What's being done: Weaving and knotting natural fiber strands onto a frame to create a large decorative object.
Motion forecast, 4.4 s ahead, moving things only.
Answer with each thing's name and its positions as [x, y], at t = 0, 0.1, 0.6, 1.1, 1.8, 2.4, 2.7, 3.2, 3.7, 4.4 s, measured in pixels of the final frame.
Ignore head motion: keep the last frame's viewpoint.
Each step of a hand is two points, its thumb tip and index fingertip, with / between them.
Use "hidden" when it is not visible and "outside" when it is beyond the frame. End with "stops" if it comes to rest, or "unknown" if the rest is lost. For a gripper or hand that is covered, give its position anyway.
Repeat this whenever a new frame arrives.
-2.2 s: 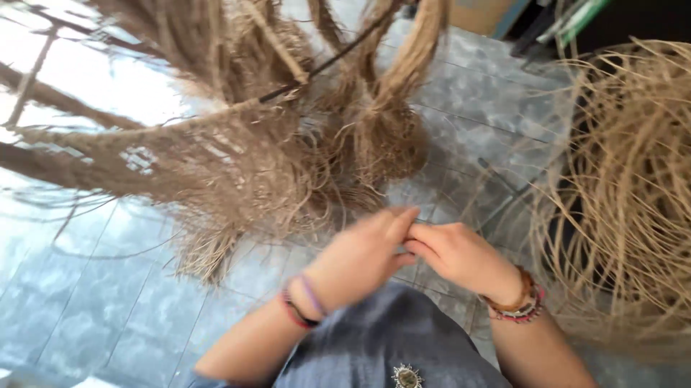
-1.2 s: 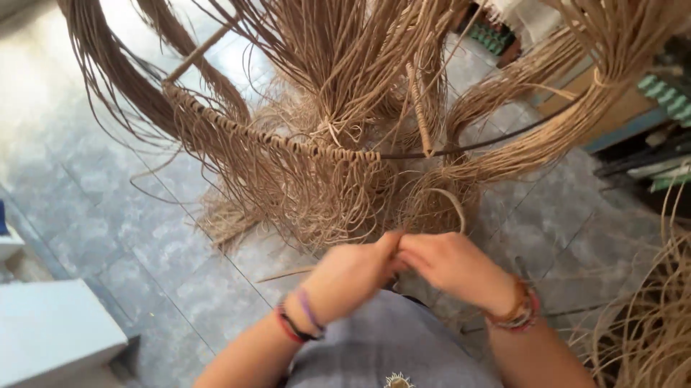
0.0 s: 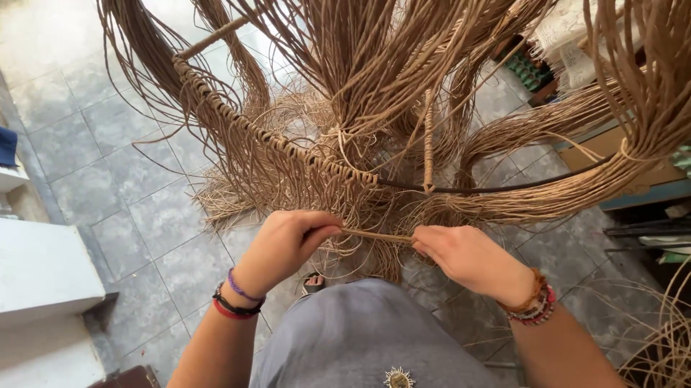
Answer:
long tan fiber strand: [378, 236] [377, 236] [411, 242] [393, 189] [419, 211] [415, 220] [409, 228] [405, 217] [401, 220] [398, 225]
left hand: [337, 230]/[342, 228] [335, 230]/[340, 228] [366, 252]/[376, 250] [398, 210]/[391, 175] [424, 207]/[418, 205] [404, 250]/[409, 235] [395, 271]/[373, 264] [389, 232]/[385, 208] [334, 198]/[331, 203] [363, 197]/[356, 177]
right hand: [423, 241]/[408, 240] [422, 240]/[405, 233] [444, 203]/[431, 187] [407, 181]/[402, 173] [411, 231]/[418, 222] [410, 220]/[406, 221] [417, 222]/[410, 230] [409, 225]/[396, 231] [418, 226]/[402, 232] [411, 229]/[394, 233]

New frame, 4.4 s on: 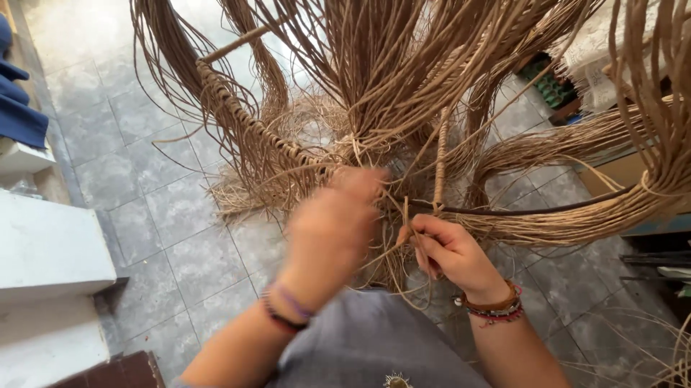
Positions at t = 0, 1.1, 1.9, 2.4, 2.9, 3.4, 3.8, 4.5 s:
long tan fiber strand: [404, 231] [404, 223] [390, 229] [400, 217] [398, 222] [394, 213] [380, 213] [374, 214]
left hand: [371, 200]/[365, 180] [329, 209]/[323, 216] [308, 210]/[308, 220] [373, 202]/[394, 215] [370, 133]/[364, 163] [360, 137]/[366, 167] [346, 225]/[349, 257] [380, 251]/[373, 262]
right hand: [417, 236]/[400, 238] [415, 229]/[399, 240] [405, 232]/[387, 232] [411, 230]/[398, 221] [405, 240]/[394, 240] [400, 244]/[389, 247] [396, 251]/[402, 242] [386, 197]/[402, 198]

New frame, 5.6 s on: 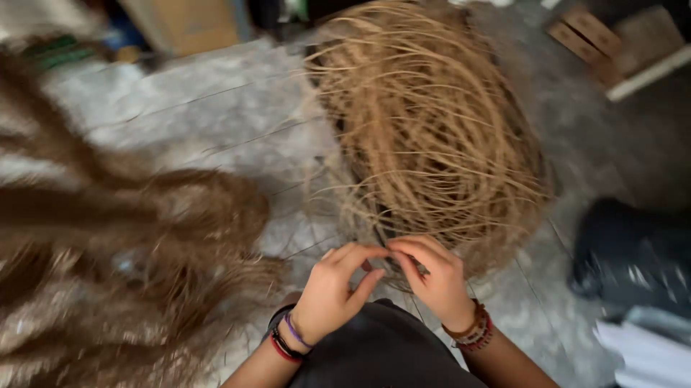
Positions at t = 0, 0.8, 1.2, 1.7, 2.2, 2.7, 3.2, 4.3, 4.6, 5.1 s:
long tan fiber strand: hidden [441, 157] [461, 153] [487, 198] [518, 249] [505, 256] [535, 253] [489, 336] [466, 373] [495, 360]
left hand: [383, 273]/[389, 256] [426, 197]/[431, 197] [458, 156]/[474, 174] [477, 141]/[487, 141] [490, 146]/[500, 139] [513, 268]/[516, 266] [535, 245]/[532, 263] [484, 328]/[473, 337] outside/[476, 372] outside
right hand: [393, 257]/[388, 247] [437, 164]/[439, 155] [449, 164]/[449, 168] [540, 227]/[522, 240] [531, 262]/[522, 253] [498, 253]/[503, 240] [527, 260]/[531, 252] [501, 372]/[475, 331] [488, 354]/[466, 359] [499, 333]/[478, 333]

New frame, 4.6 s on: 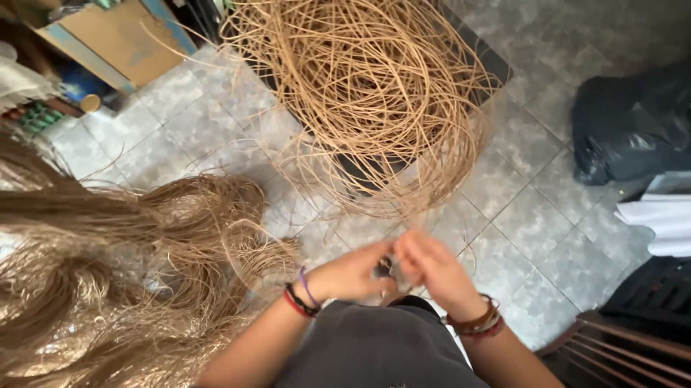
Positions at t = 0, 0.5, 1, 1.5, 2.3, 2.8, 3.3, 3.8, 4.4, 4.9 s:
long tan fiber strand: [393, 257] [412, 236] [329, 253] [298, 313] [175, 371] outside [134, 382] [135, 359] outside outside
left hand: [399, 278]/[402, 254] [396, 293]/[393, 305] [347, 257]/[369, 268] [283, 310]/[309, 314] outside/[163, 360] outside/[116, 376] outside outside outside outside
right hand: [412, 237]/[396, 248] [409, 210]/[391, 216] [361, 249]/[333, 235] [344, 315]/[354, 320] [209, 358]/[222, 366] [174, 364]/[199, 374] [160, 342]/[164, 347] [148, 327]/[155, 325] [140, 320]/[150, 314] [126, 359]/[145, 348]

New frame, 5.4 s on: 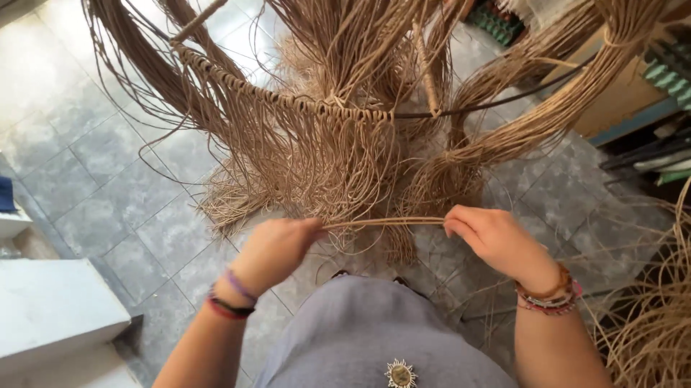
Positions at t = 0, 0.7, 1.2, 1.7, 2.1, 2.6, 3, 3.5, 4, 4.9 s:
long tan fiber strand: [384, 221] [404, 186] [411, 178] [437, 173] [409, 125] [425, 151] [440, 133] [432, 146] [436, 140] [426, 152]
left hand: [321, 236]/[330, 232] [368, 190]/[367, 193] [377, 181]/[380, 179] [400, 186]/[413, 180] [425, 151]/[402, 116] [443, 196]/[428, 207] [431, 113]/[421, 110] [425, 162]/[420, 157] [419, 150]/[416, 121] [398, 166]/[392, 151]
right hand: [446, 223]/[444, 233] [455, 183]/[443, 188] [449, 181]/[456, 190] [463, 133]/[448, 131] [417, 106]/[415, 113] [443, 169]/[427, 157] [437, 151]/[441, 140] [430, 153]/[429, 158] [432, 156]/[438, 162] [424, 169]/[432, 180]

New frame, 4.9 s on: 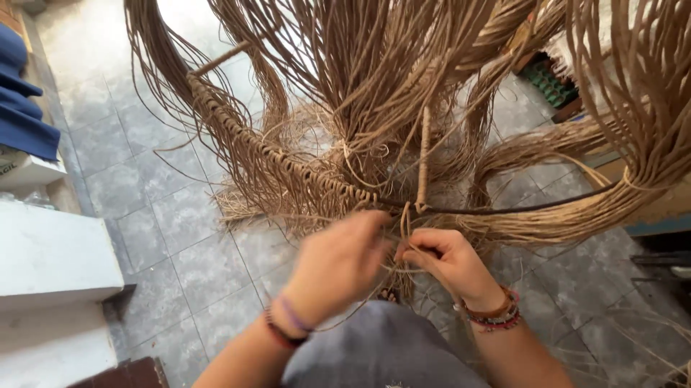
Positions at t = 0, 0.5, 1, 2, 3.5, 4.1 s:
long tan fiber strand: [405, 235] [408, 229] [392, 228] [388, 227] [388, 242] hidden
left hand: [372, 243]/[370, 225] [382, 229]/[377, 211] [389, 249]/[403, 226] [312, 125]/[330, 167] [367, 272]/[397, 266] outside
right hand: [398, 252]/[405, 264] [407, 252]/[408, 256] [392, 241]/[382, 239] [397, 254]/[387, 256] [390, 240]/[392, 207] outside

